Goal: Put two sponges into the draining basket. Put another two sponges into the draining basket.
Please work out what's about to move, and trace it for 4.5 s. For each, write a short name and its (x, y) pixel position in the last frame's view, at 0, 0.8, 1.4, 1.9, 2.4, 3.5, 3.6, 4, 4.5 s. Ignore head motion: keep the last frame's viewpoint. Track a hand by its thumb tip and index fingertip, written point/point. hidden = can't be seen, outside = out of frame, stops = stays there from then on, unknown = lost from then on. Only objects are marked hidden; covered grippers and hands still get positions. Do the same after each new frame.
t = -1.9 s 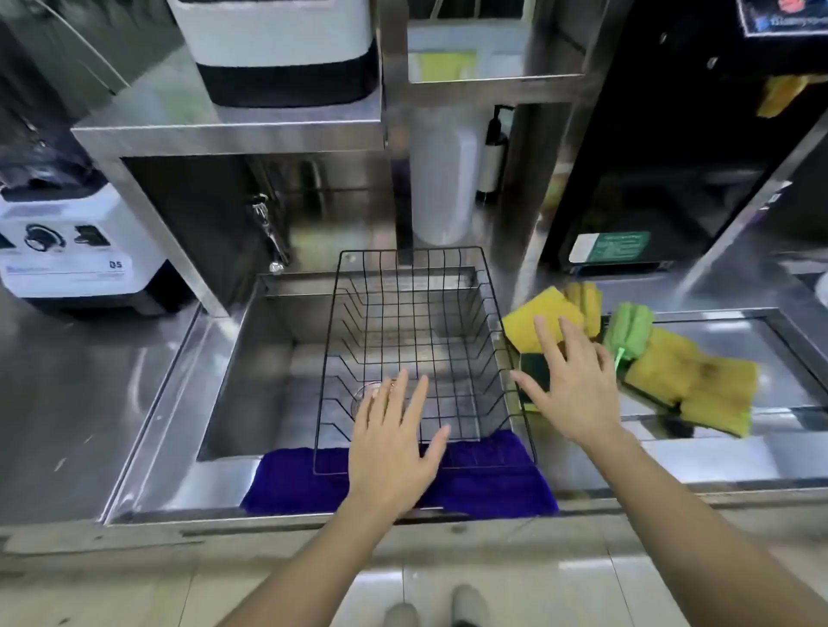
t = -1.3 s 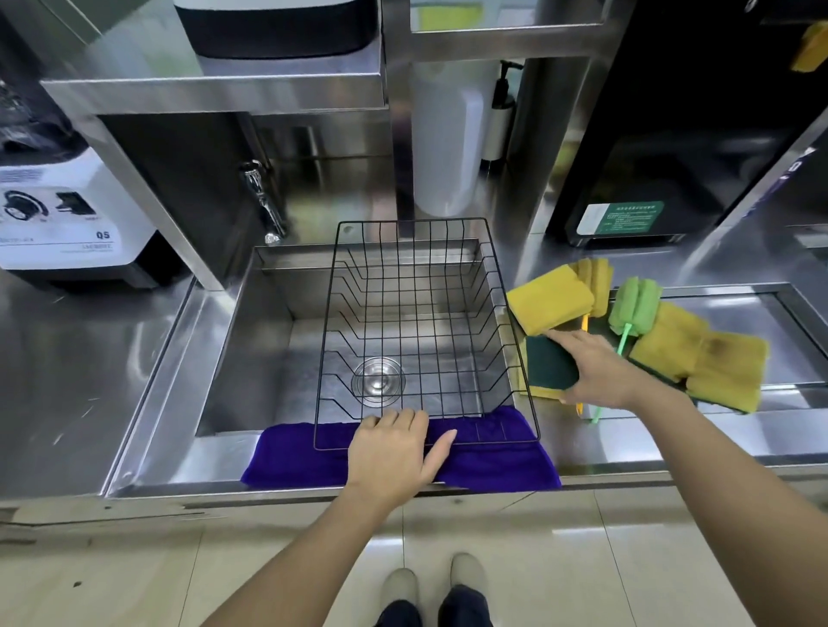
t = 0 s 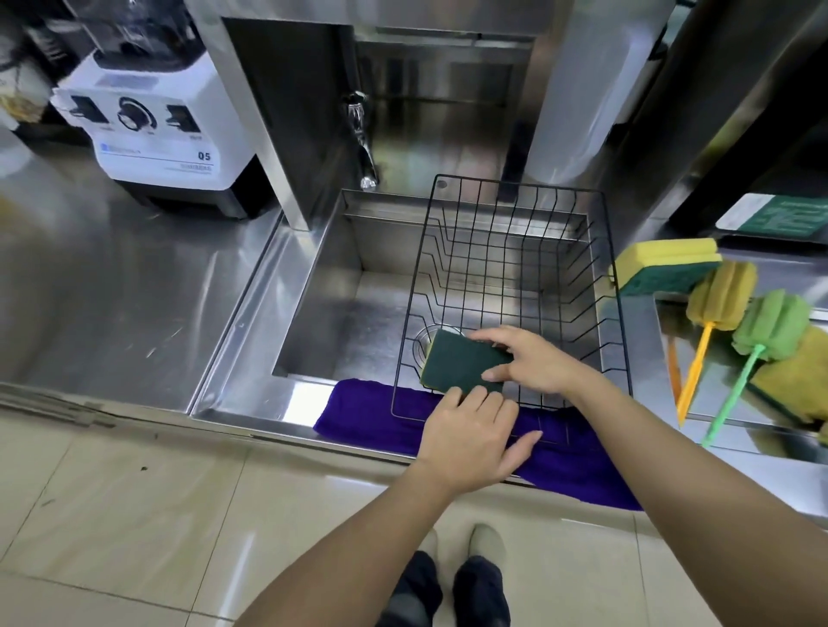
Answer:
yellow sponge with green pad: (666, 265) (666, 265) (652, 272) (556, 182) (472, 297) (471, 320) stops
left hand: (532, 418)/(497, 409) (535, 419)/(499, 399) (536, 420)/(502, 397) (537, 421)/(503, 399) (535, 422)/(503, 400) (539, 424)/(502, 413) (557, 434)/(515, 417) (629, 461)/(579, 434) (619, 459)/(580, 436)
right hand: (484, 377)/(464, 338) (496, 339)/(482, 332) (647, 292)/(645, 249) (578, 181)/(615, 142) (492, 308)/(501, 281) (505, 317)/(510, 285) (529, 309)/(530, 281) (718, 316)/(717, 296) outside

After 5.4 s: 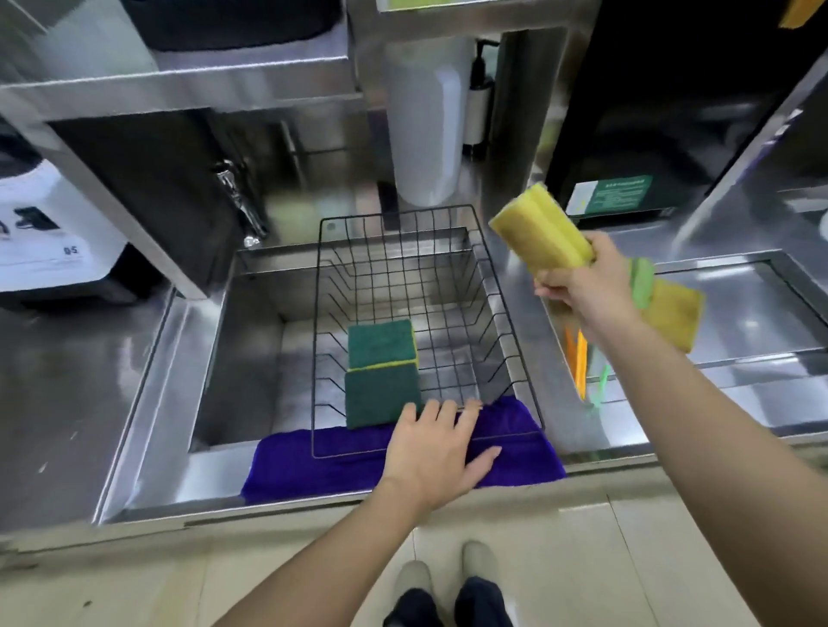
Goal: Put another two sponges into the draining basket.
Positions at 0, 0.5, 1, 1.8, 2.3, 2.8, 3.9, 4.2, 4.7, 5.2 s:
worn yellow sponge with green pad: (542, 234) (401, 282) (378, 294) (376, 305) stops
worn yellow sponge with green pad: (671, 314) (671, 314) (671, 314) (671, 314) (671, 314) (660, 316) (507, 237) (458, 264) (431, 261) (389, 244)
left hand: (492, 441)/(460, 406) (441, 440)/(413, 415) (436, 437)/(413, 425) (440, 443)/(418, 416) (522, 445)/(492, 416) (545, 438)/(509, 423) (502, 439)/(454, 421) (471, 435)/(429, 407) (466, 434)/(428, 411) (465, 434)/(429, 414)
right hand: (537, 280)/(561, 242) (418, 278)/(425, 260) (396, 295)/(413, 284) (405, 304)/(420, 298) (560, 271)/(557, 263) (661, 318)/(688, 345) (523, 231)/(526, 224) (469, 255)/(474, 240) (434, 272)/(438, 268) (390, 254)/(412, 251)

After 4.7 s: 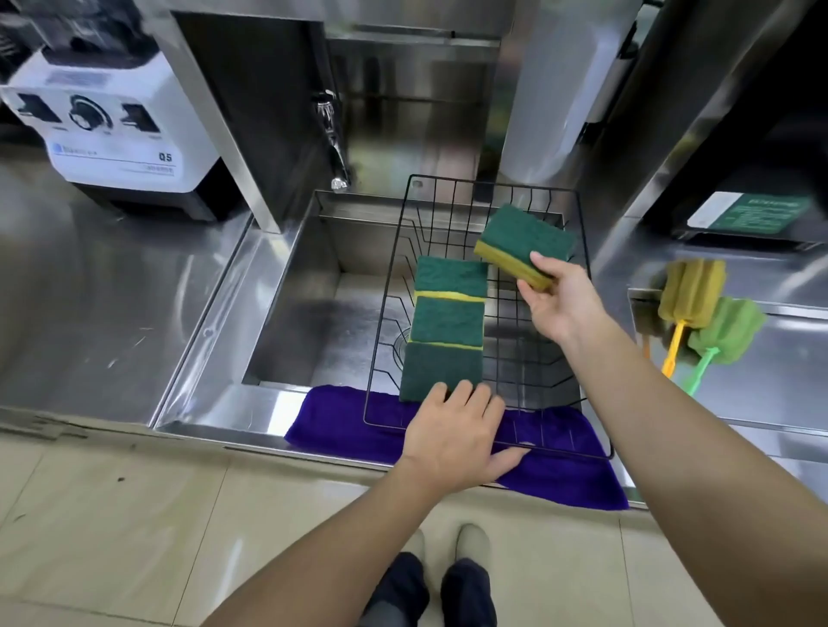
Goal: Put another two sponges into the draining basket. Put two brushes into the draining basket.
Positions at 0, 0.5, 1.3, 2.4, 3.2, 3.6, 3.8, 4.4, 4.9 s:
worn yellow sponge with green pad: (524, 246) (479, 216) (456, 241) stops
yellow sponge brush with orange handle: (681, 324) (681, 324) (681, 324) (673, 329) (758, 189) (522, 285) (502, 296) (497, 301) (497, 303)
left hand: (522, 438)/(484, 403) (522, 439)/(485, 407) (525, 439)/(488, 405) (579, 463)/(542, 421) (555, 443)/(507, 408) (553, 443)/(501, 409) (554, 443)/(499, 414) (555, 449)/(498, 420) (618, 482)/(585, 424)
right hand: (525, 258)/(530, 255) (478, 227)/(499, 229) (466, 240)/(488, 249) (663, 355)/(675, 368) (674, 230)/(684, 235) (510, 319)/(518, 312) (489, 329)/(496, 327) (492, 346)/(500, 334) (698, 332)/(703, 327)

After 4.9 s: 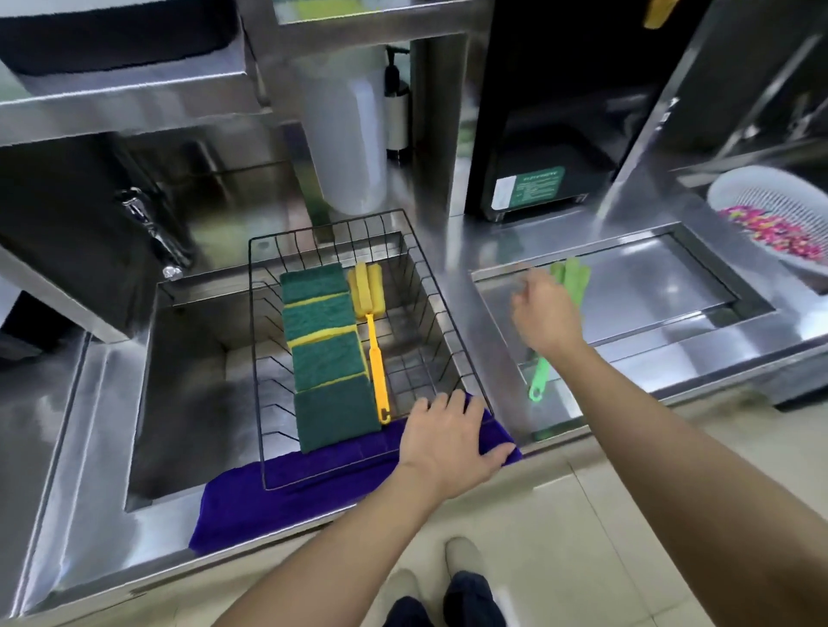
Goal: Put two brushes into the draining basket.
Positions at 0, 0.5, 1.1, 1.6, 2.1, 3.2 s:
green sponge brush: (559, 314) (558, 314) (416, 261) (402, 306) (401, 315) (404, 317)
left hand: (508, 437)/(472, 400) (506, 438)/(473, 405) (463, 429)/(426, 398) (462, 430)/(426, 402) (466, 430)/(428, 409) (382, 314)/(377, 283)
right hand: (521, 291)/(525, 285) (548, 339)/(555, 336) (406, 299)/(415, 264) (409, 339)/(408, 295) (412, 351)/(406, 306) (403, 304)/(382, 274)

